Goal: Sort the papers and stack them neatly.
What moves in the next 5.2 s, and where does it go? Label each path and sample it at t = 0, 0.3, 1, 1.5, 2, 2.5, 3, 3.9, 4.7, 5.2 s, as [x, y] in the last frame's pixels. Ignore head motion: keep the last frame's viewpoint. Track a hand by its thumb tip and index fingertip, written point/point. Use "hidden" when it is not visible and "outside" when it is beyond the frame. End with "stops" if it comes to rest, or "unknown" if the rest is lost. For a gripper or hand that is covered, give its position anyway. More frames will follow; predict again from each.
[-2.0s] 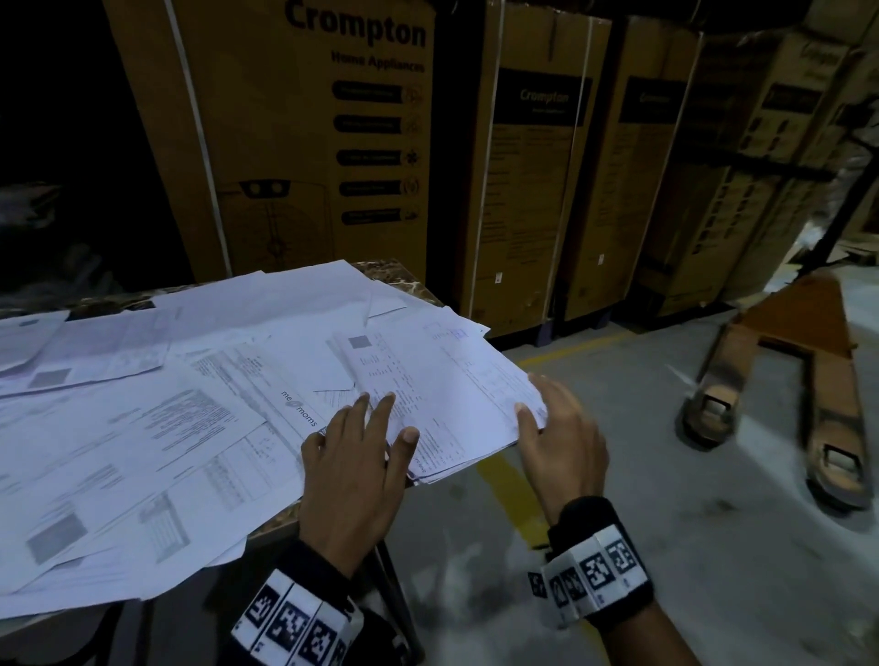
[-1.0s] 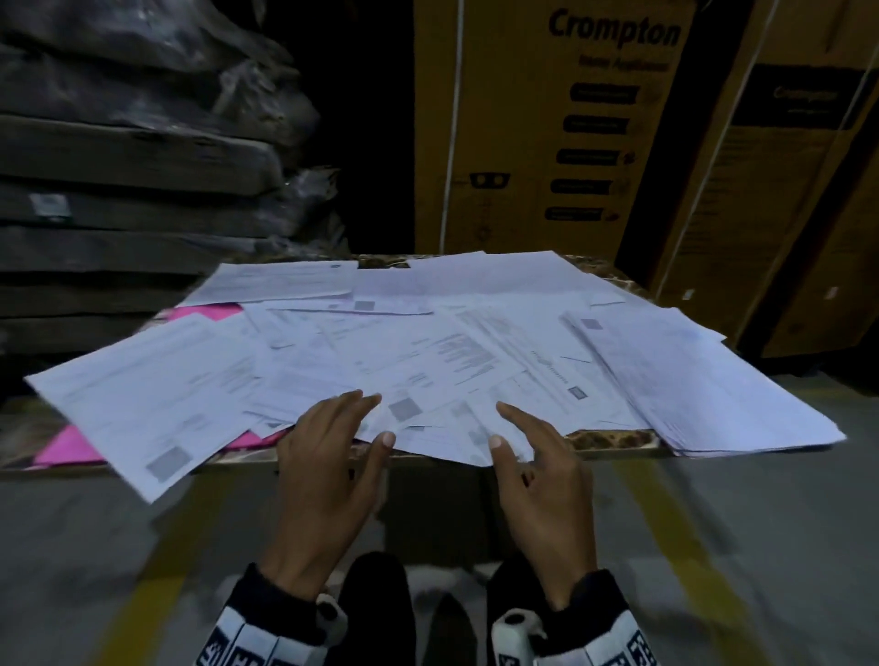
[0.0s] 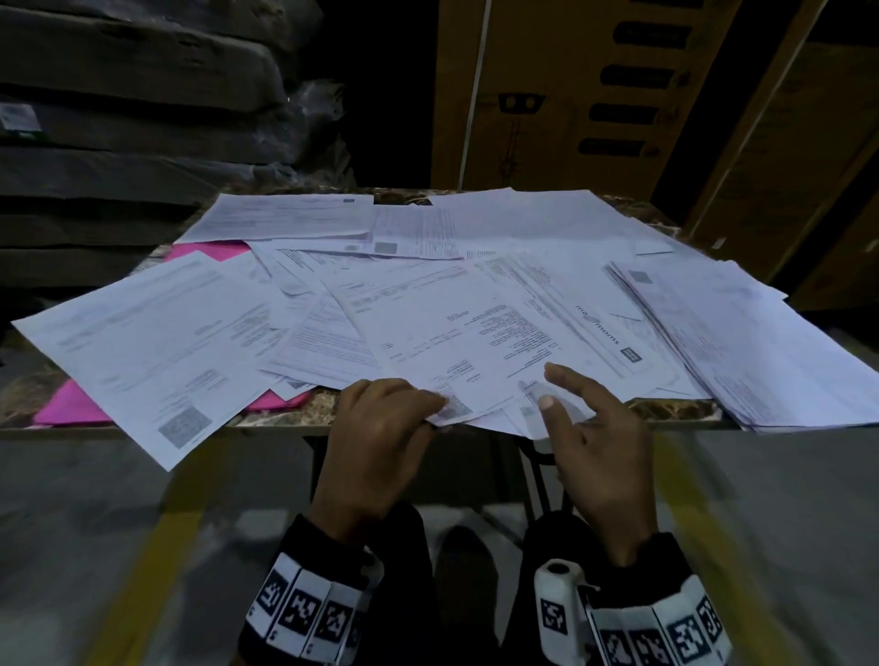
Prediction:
white invoice sheet with QR code: [442, 332] [447, 332] [450, 376] [488, 322] [344, 344] [232, 346] [325, 380] [392, 397] [345, 390] [300, 378]
white printed form with dark logo: [570, 319] [570, 319] [570, 319] [570, 319] [570, 319] [570, 319] [539, 331] [511, 301] [522, 348] [513, 338]
left hand: [431, 423]/[437, 399] [401, 419]/[416, 408] [366, 482]/[390, 474] [351, 433]/[357, 403] [312, 396]/[298, 354] [209, 390]/[194, 358] [290, 412]/[283, 377] [339, 411]/[331, 356] [293, 419]/[294, 366] [253, 423]/[250, 375]
right hand: [549, 398]/[549, 368] [574, 394]/[580, 360] [553, 420]/[549, 385] [601, 415]/[604, 373] [502, 387]/[502, 348] [432, 394]/[438, 348] [526, 468]/[512, 419] [523, 388]/[501, 392] [511, 443]/[494, 418] [558, 445]/[523, 378]

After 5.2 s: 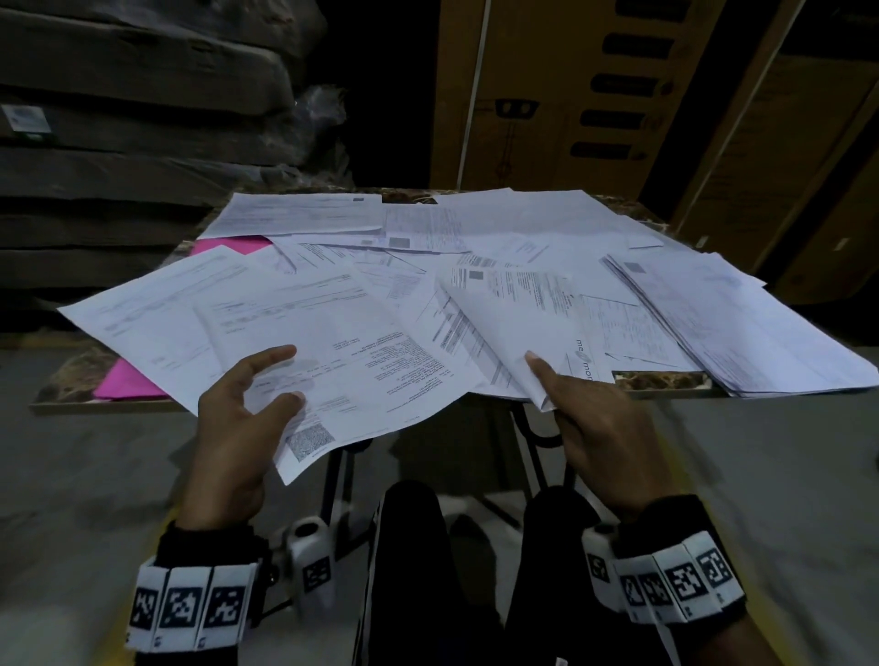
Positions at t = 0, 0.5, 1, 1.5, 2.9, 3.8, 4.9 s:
white invoice sheet with QR code: [330, 360] [326, 363] [289, 345] [316, 356] [340, 466] [194, 349] [230, 344]
white printed form with dark logo: [522, 323] [550, 308] [497, 331] [515, 297] [407, 357] [340, 339] [319, 401]
white stamped form with QR code: hidden hidden hidden hidden [489, 309] [478, 321] [412, 345]
left hand: [298, 396]/[296, 351] [295, 398]/[297, 352] [281, 395]/[279, 346] [294, 396]/[297, 353] [347, 380]/[358, 356] [283, 388]/[283, 359] [298, 402]/[279, 350]
right hand: [571, 410]/[541, 349] [606, 374]/[619, 303] [493, 417]/[512, 316] [582, 358]/[584, 301] [551, 395]/[538, 362] [548, 361]/[541, 360] [431, 369]/[425, 356]

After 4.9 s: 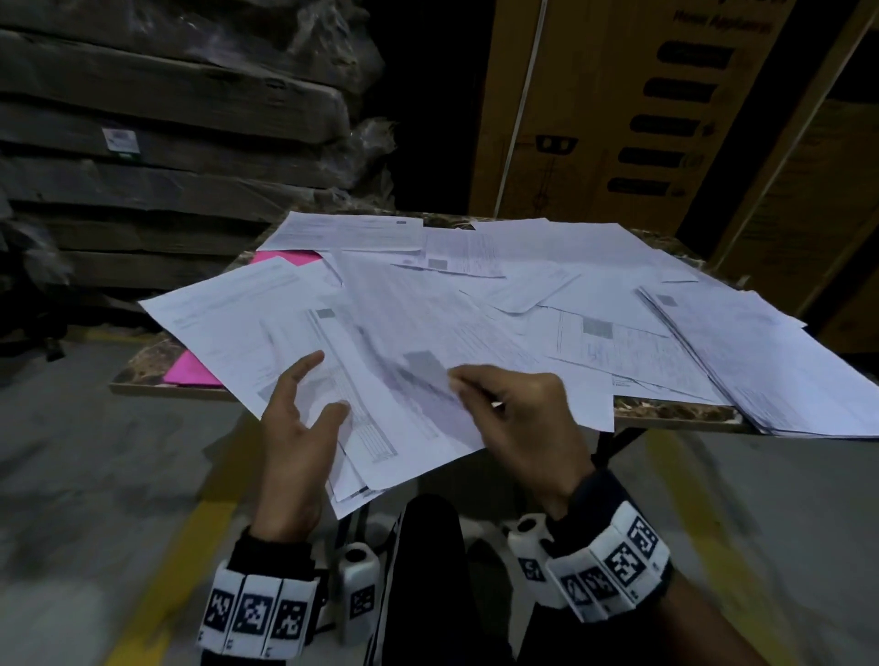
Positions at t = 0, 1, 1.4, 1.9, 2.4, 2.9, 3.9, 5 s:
white stamped form with QR code: [446, 357] [475, 426] [522, 406] [550, 238] [586, 234] [563, 245] [518, 369] [569, 277]
left hand: [338, 401]/[326, 352] [429, 458]/[435, 408] [467, 436]/[477, 391] [521, 346]/[530, 293] [542, 328]/[555, 293] [507, 312]/[512, 278] [434, 351]/[430, 332] [496, 309]/[505, 295]
right hand: [463, 379]/[458, 367] [599, 436]/[595, 422] [601, 451]/[591, 430] [623, 377]/[608, 337] [622, 354]/[613, 323] [657, 344]/[632, 312] [666, 361]/[655, 359] [660, 347]/[647, 337]

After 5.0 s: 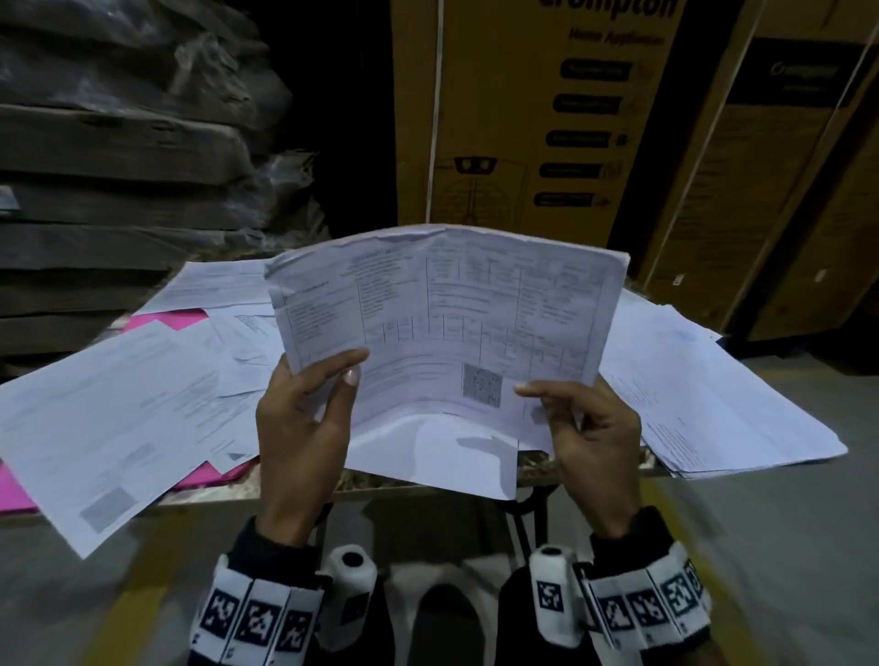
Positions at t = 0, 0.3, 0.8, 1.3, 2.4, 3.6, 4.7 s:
white stamped form with QR code: [446, 330] [450, 344] [490, 363] [522, 342] [622, 363] [690, 385] [699, 386]
left hand: [360, 379]/[367, 364] [357, 392]/[363, 374] [365, 395]/[362, 371] [479, 435]/[471, 380] [561, 399]/[554, 351] [696, 424]/[654, 390] [426, 521]/[415, 466]
right hand: [549, 401]/[526, 397] [543, 413]/[518, 397] [574, 433]/[566, 389] [566, 450]/[578, 402] [719, 440]/[715, 407] [803, 427]/[795, 403] [541, 537]/[543, 493]

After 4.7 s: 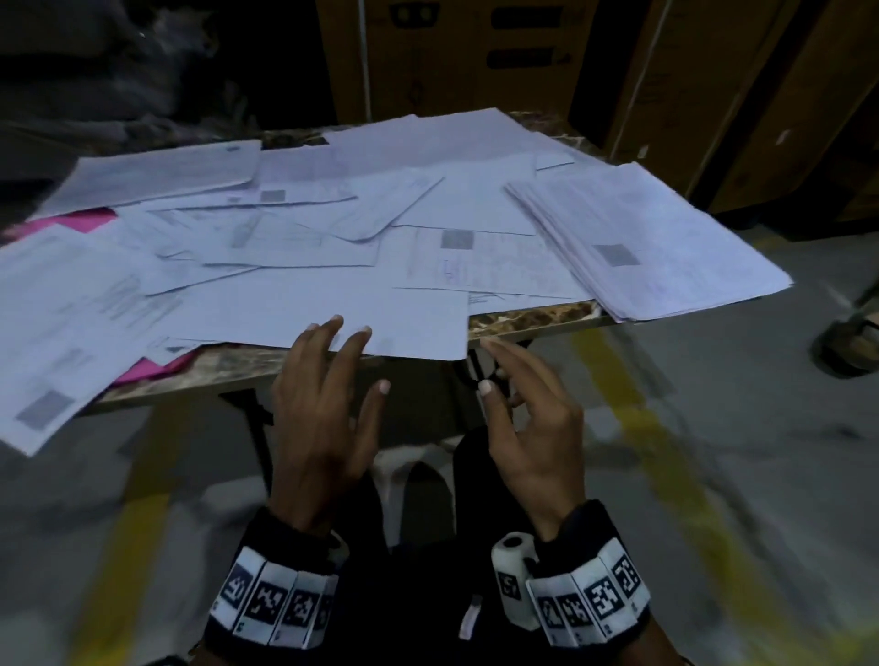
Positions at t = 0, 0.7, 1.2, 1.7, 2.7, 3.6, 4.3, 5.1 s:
white signed table form with blank back: [330, 305] [330, 305] [317, 316] [333, 308] [334, 328] [314, 344] [324, 342] [269, 411]
white stamped form with QR code: [481, 261] [481, 261] [481, 261] [481, 261] [481, 261] [471, 264] [434, 256] [362, 383]
left hand: [378, 386]/[363, 336] [320, 369]/[323, 356] [277, 390]/[293, 397] [299, 377]/[329, 371] [267, 343]/[219, 299] [236, 334]/[208, 296] [238, 344]/[211, 303] [225, 425]/[197, 381]
right hand: [489, 386]/[489, 346] [454, 393]/[432, 381] [472, 369]/[435, 366] [516, 402]/[479, 396] [483, 379]/[463, 378] [431, 303]/[428, 292] [446, 274]/[438, 249] [385, 452]/[357, 449]

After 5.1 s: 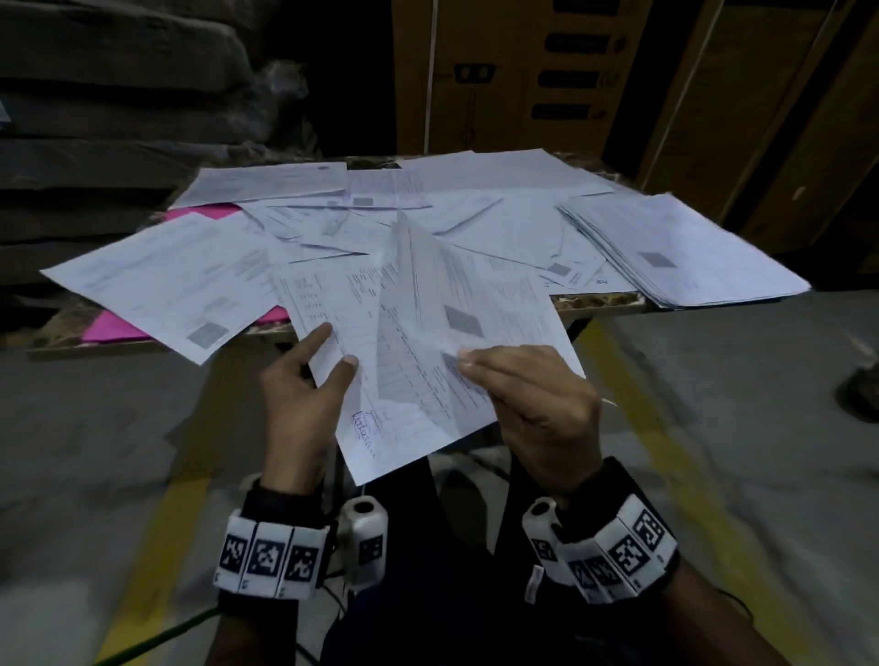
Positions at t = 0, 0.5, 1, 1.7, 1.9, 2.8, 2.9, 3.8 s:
white signed table form with blank back: [364, 364] [328, 316] [332, 305] hidden hidden hidden hidden hidden
white stamped form with QR code: [467, 323] [436, 348] [429, 342] [430, 276] [449, 224] [436, 264] [437, 264] [451, 270]
white invoice sheet with QR code: [179, 277] [179, 277] [179, 277] [179, 277] [179, 277] [196, 277] [191, 278] [183, 304]
left hand: [351, 354]/[328, 321] [364, 331]/[338, 314] [369, 365]/[374, 331] [333, 337]/[312, 285] [282, 342]/[255, 299] [231, 346]/[225, 328] [237, 333]/[209, 315] [209, 350]/[195, 322]
right hand: [489, 369]/[472, 360] [446, 433]/[431, 436] [505, 412]/[478, 414] [500, 345]/[489, 327] [503, 315]/[499, 290] [487, 311]/[478, 286] [488, 311]/[480, 286] [498, 319]/[490, 292]

